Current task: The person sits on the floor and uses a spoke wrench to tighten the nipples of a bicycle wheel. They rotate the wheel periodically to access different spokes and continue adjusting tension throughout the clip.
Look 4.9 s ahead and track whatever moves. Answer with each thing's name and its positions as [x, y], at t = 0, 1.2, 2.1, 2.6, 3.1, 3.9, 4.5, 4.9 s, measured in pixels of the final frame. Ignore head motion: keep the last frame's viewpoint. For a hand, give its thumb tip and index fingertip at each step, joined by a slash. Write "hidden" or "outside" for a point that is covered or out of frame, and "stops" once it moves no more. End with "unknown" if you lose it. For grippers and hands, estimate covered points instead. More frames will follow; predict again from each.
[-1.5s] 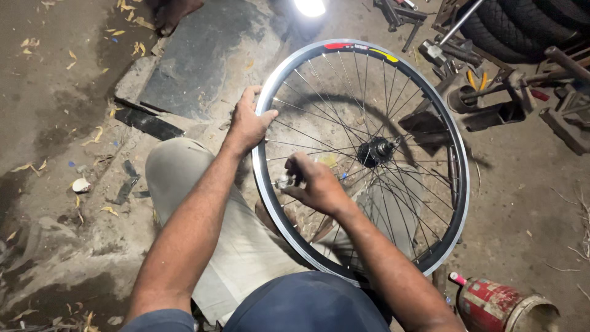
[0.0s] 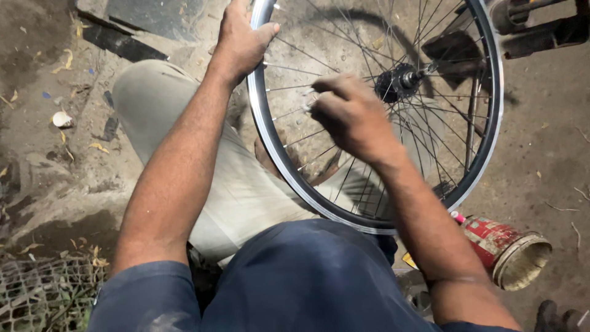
round silver spoke wrench: [309, 107] [300, 149] [296, 145] [293, 142] [284, 116] [309, 125] [293, 127] [291, 131]
left hand: [275, 27]/[261, 9] [277, 39]/[264, 5] [277, 37]/[266, 3] [276, 27]/[264, 20] [272, 38]/outside [274, 21]/[262, 24] [278, 20]/[268, 19] [279, 20]/[270, 21]
right hand: [307, 117]/[314, 109] [302, 155]/[303, 139] [296, 157]/[292, 139] [293, 148]/[294, 136] [282, 132]/[287, 113] [310, 133]/[307, 120] [300, 143]/[298, 126] [290, 143]/[294, 124]

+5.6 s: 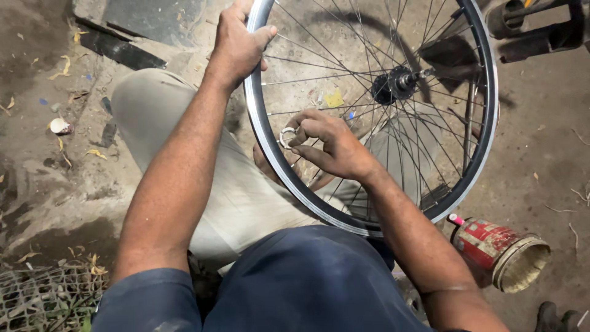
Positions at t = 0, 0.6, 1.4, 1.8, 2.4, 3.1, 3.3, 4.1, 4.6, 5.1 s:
round silver spoke wrench: [289, 138] [283, 115] [278, 114] [312, 95] [295, 126] [288, 133] [291, 132] [287, 134] [277, 112] [304, 101]
left hand: [274, 28]/[270, 14] [276, 51]/[267, 8] [275, 48]/[267, 2] [276, 46]/[269, 1] [274, 40]/outside [275, 41]/outside [276, 41]/outside [276, 39]/outside [279, 30]/outside [273, 35]/outside
right hand: [299, 150]/[303, 141] [282, 122]/[278, 98] [284, 111]/[288, 110] [313, 98]/[312, 95] [308, 139]/[300, 126] [287, 139]/[280, 120] [295, 146]/[289, 125] [285, 139]/[281, 124] [279, 121]/[287, 115] [307, 109]/[309, 100]

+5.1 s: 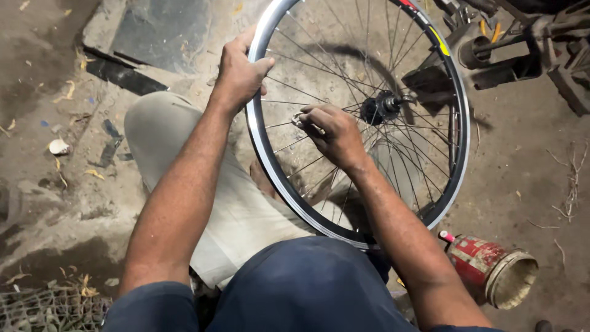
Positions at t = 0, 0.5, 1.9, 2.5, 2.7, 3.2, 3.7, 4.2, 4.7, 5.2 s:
round silver spoke wrench: [301, 120] [300, 140] [281, 145] [276, 146] [277, 148] [279, 150] [266, 122] [288, 146] [282, 150] [281, 153]
left hand: [271, 61]/[266, 26] [269, 62]/[266, 23] [269, 58]/[265, 18] [268, 61]/[265, 23] [268, 61]/[265, 25] [268, 59]/[266, 20] [268, 58]/[262, 27] [270, 55]/[263, 47] [268, 56]/[264, 44] [270, 58]/[267, 31]
right hand: [304, 127]/[305, 119] [303, 148]/[304, 134] [289, 156]/[297, 143] [281, 151]/[286, 141] [284, 158]/[281, 138] [281, 160]/[279, 143] [268, 139]/[274, 129] [290, 156]/[287, 144] [285, 157]/[293, 144] [285, 165]/[296, 157]

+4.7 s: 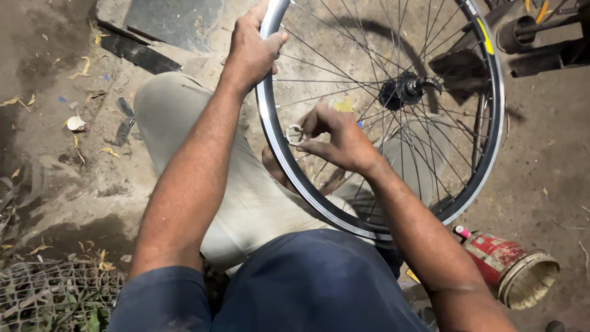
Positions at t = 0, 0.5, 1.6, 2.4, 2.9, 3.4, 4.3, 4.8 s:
round silver spoke wrench: [295, 135] [294, 137] [290, 133] [286, 99] [293, 92] [291, 120] [291, 124] [289, 116]
left hand: [284, 33]/[280, 20] [285, 36]/[283, 5] [285, 35]/outside [283, 36]/[277, 7] [285, 36]/outside [284, 38]/outside [283, 36]/outside [286, 39]/outside
right hand: [298, 142]/[307, 129] [298, 151]/[310, 142] [292, 136]/[292, 128] [292, 109]/[290, 98] [309, 100]/[301, 87] [299, 124]/[295, 114] [292, 125]/[291, 113] [295, 119]/[297, 111]

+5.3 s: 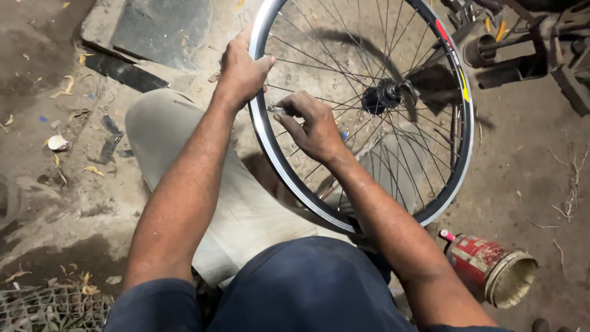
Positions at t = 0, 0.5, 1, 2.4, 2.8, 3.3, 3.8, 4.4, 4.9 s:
bicycle wheel with black and silver rim: [376, 99] [379, 102] [375, 107] [375, 105] [378, 102] [376, 105] [378, 105] [386, 105] [380, 104]
round silver spoke wrench: [277, 110] [297, 84] [285, 137] [280, 135] [284, 132] [283, 135] [281, 134] [278, 117] [275, 110]
left hand: [273, 62]/[264, 24] [274, 54]/[264, 14] [272, 57]/[267, 20] [274, 58]/[264, 19] [272, 57]/[265, 25] [272, 59]/[263, 20] [272, 60]/[264, 22] [279, 54]/[273, 16] [275, 53]/[269, 16]
right hand: [280, 117]/[285, 108] [305, 95]/[310, 90] [288, 145]/[284, 130] [281, 137]/[277, 134] [284, 145]/[279, 127] [286, 147]/[279, 129] [282, 142]/[279, 131] [276, 121]/[290, 117] [272, 123]/[280, 115]

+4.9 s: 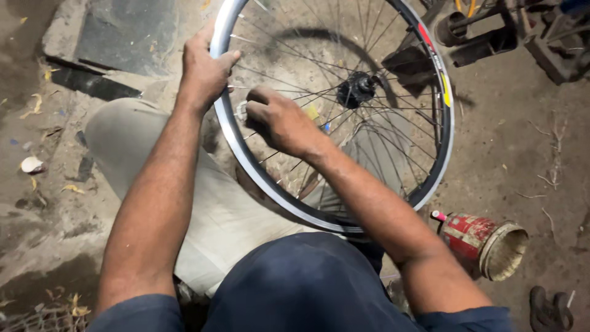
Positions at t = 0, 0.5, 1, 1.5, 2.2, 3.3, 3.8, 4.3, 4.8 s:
bicycle wheel with black and silver rim: [350, 93] [346, 96] [347, 98] [349, 96] [350, 98] [351, 102] [350, 103] stops
round silver spoke wrench: [243, 112] [258, 136] [255, 139] [252, 139] [258, 136] [246, 112] [242, 110] [261, 132] [251, 135]
left hand: [239, 53]/[227, 16] [234, 56]/[223, 28] [236, 56]/[224, 24] [238, 56]/[226, 29] [237, 57]/[226, 19] [242, 67]/[226, 28] [238, 67]/[229, 31] [234, 65]/[225, 29] [235, 64]/[226, 27]
right hand: [242, 124]/[250, 116] [258, 142]/[248, 130] [256, 149]/[263, 139] [256, 133]/[258, 128] [258, 152]/[256, 131] [250, 112]/[259, 110] [239, 122]/[249, 117] [265, 142]/[261, 129] [252, 129]/[249, 128]

